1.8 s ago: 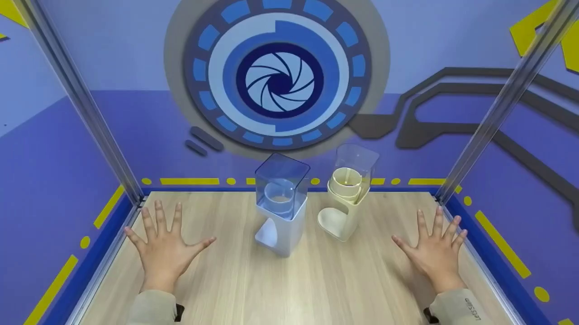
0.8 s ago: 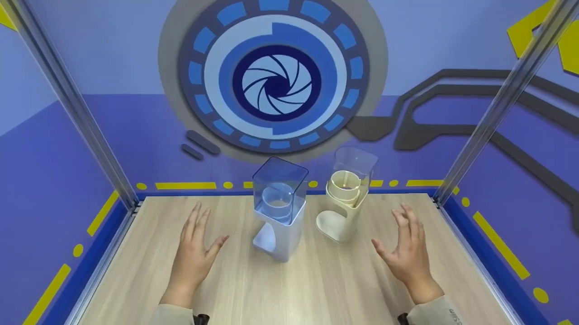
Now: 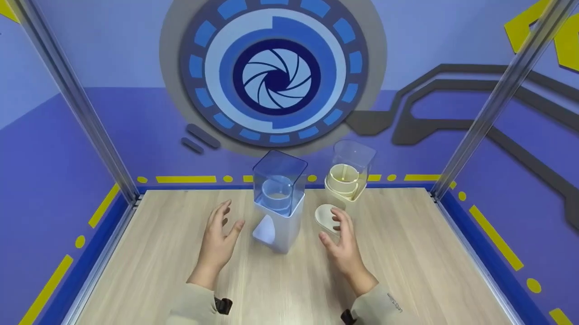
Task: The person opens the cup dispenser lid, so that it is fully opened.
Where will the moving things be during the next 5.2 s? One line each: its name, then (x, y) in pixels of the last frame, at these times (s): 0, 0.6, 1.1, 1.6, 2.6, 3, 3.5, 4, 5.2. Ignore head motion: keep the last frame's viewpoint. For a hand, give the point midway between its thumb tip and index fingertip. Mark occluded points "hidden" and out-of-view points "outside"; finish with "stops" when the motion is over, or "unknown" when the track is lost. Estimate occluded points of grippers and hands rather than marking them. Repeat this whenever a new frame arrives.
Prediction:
light blue cup dispenser base: (279, 225) (279, 225) (277, 225) (276, 226) (281, 241) (281, 243) (282, 245) (281, 245) (277, 243)
translucent blue square lid: (280, 181) (280, 181) (279, 181) (279, 182) (285, 200) (284, 201) (285, 201) (285, 200) (279, 199)
left hand: (241, 213) (254, 204) (262, 205) (263, 208) (271, 222) (271, 225) (272, 227) (273, 227) (265, 201)
right hand: (328, 223) (309, 205) (296, 207) (293, 208) (301, 221) (307, 221) (303, 207) (294, 209) (296, 203)

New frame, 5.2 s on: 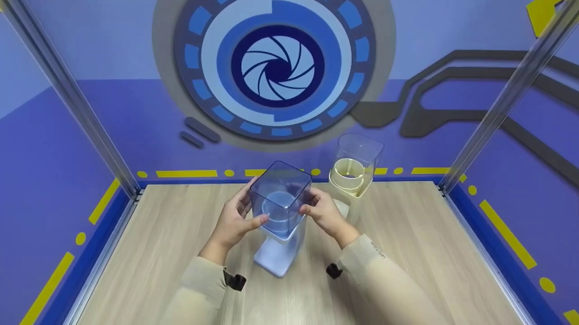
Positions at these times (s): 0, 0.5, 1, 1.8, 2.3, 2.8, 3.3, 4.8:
light blue cup dispenser base: (280, 242) (278, 243) (277, 244) (279, 246) (279, 245) (285, 249) (284, 259) (288, 263)
translucent blue square lid: (280, 196) (278, 197) (279, 198) (279, 203) (279, 202) (286, 204) (285, 215) (289, 225)
left hand: (267, 199) (271, 207) (269, 201) (270, 204) (269, 203) (265, 201) (273, 199) (280, 215)
right hand: (299, 200) (299, 202) (300, 200) (313, 204) (291, 210) (296, 213) (296, 224) (312, 227)

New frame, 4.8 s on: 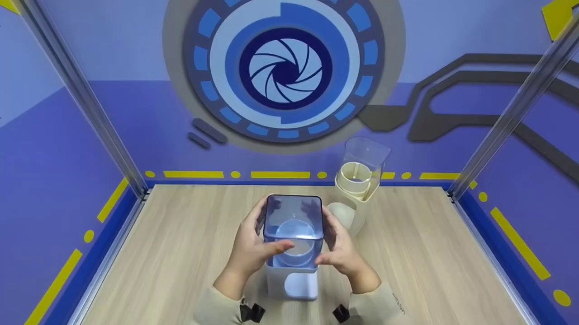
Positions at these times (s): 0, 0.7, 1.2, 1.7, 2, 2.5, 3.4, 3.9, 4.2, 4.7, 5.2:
light blue cup dispenser base: (292, 267) (295, 269) (295, 269) (294, 268) (294, 268) (292, 269) (292, 269) (292, 268) (292, 269) (291, 269) (275, 262)
translucent blue square lid: (293, 228) (294, 231) (295, 231) (294, 230) (294, 229) (293, 229) (294, 230) (293, 228) (297, 222) (302, 217) (324, 195)
left hand: (285, 218) (281, 246) (286, 249) (286, 250) (287, 248) (286, 250) (285, 250) (286, 252) (286, 252) (284, 251) (270, 245)
right hand: (317, 231) (309, 228) (310, 228) (309, 227) (310, 224) (308, 224) (312, 226) (312, 223) (312, 218) (318, 216) (343, 198)

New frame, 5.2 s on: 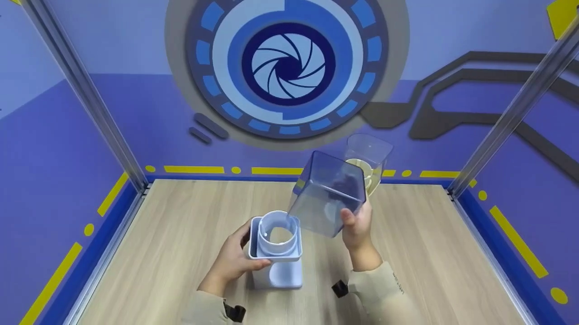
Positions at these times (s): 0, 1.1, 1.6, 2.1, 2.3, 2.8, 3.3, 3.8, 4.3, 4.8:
light blue cup dispenser base: (276, 258) (267, 256) stops
translucent blue square lid: (327, 192) (304, 200) (300, 208) (297, 210) stops
left hand: (271, 242) (260, 240) (259, 240) (258, 240) (257, 240) (257, 238) (248, 233) (228, 242) (302, 271) (343, 232)
right hand: (345, 195) (315, 211) (311, 218) (309, 222) (308, 223) (308, 224) (312, 224) (341, 222) (379, 212) (389, 197)

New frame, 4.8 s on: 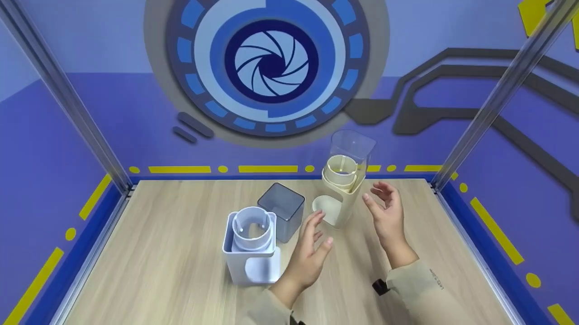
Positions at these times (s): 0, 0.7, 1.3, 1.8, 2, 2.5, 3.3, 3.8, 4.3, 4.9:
cream cup dispenser base: (338, 194) (338, 194) (342, 194) (343, 196) (345, 200) (343, 205) (342, 210) (340, 218) (343, 225) (346, 231)
clear rounded lid: (349, 155) (349, 155) (350, 157) (353, 159) (357, 163) (355, 167) (352, 172) (351, 177) (355, 183) (359, 192)
left hand: (329, 227) (325, 190) (327, 181) (333, 183) (337, 186) (345, 190) (337, 198) (334, 206) (340, 216) (341, 225)
right hand: (373, 191) (373, 152) (365, 150) (371, 152) (375, 153) (374, 155) (369, 157) (370, 167) (370, 167) (368, 171)

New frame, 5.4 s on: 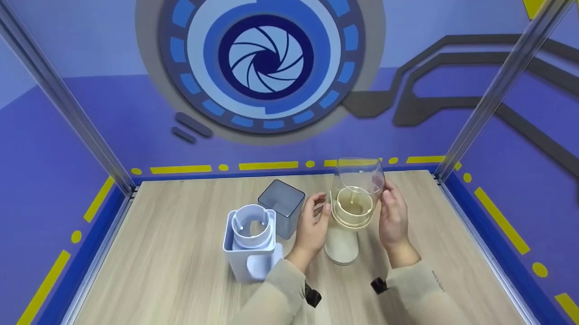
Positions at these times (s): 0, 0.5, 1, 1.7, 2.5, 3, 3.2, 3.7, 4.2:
clear rounded lid: (357, 186) (358, 186) (358, 186) (359, 188) (363, 194) stops
left hand: (330, 202) (337, 186) (334, 193) (334, 211) (347, 228) (340, 217) (343, 216) (346, 219) (346, 221)
right hand: (382, 186) (368, 213) (372, 212) (380, 211) (387, 209) (390, 192) (384, 185) (381, 186) (379, 188)

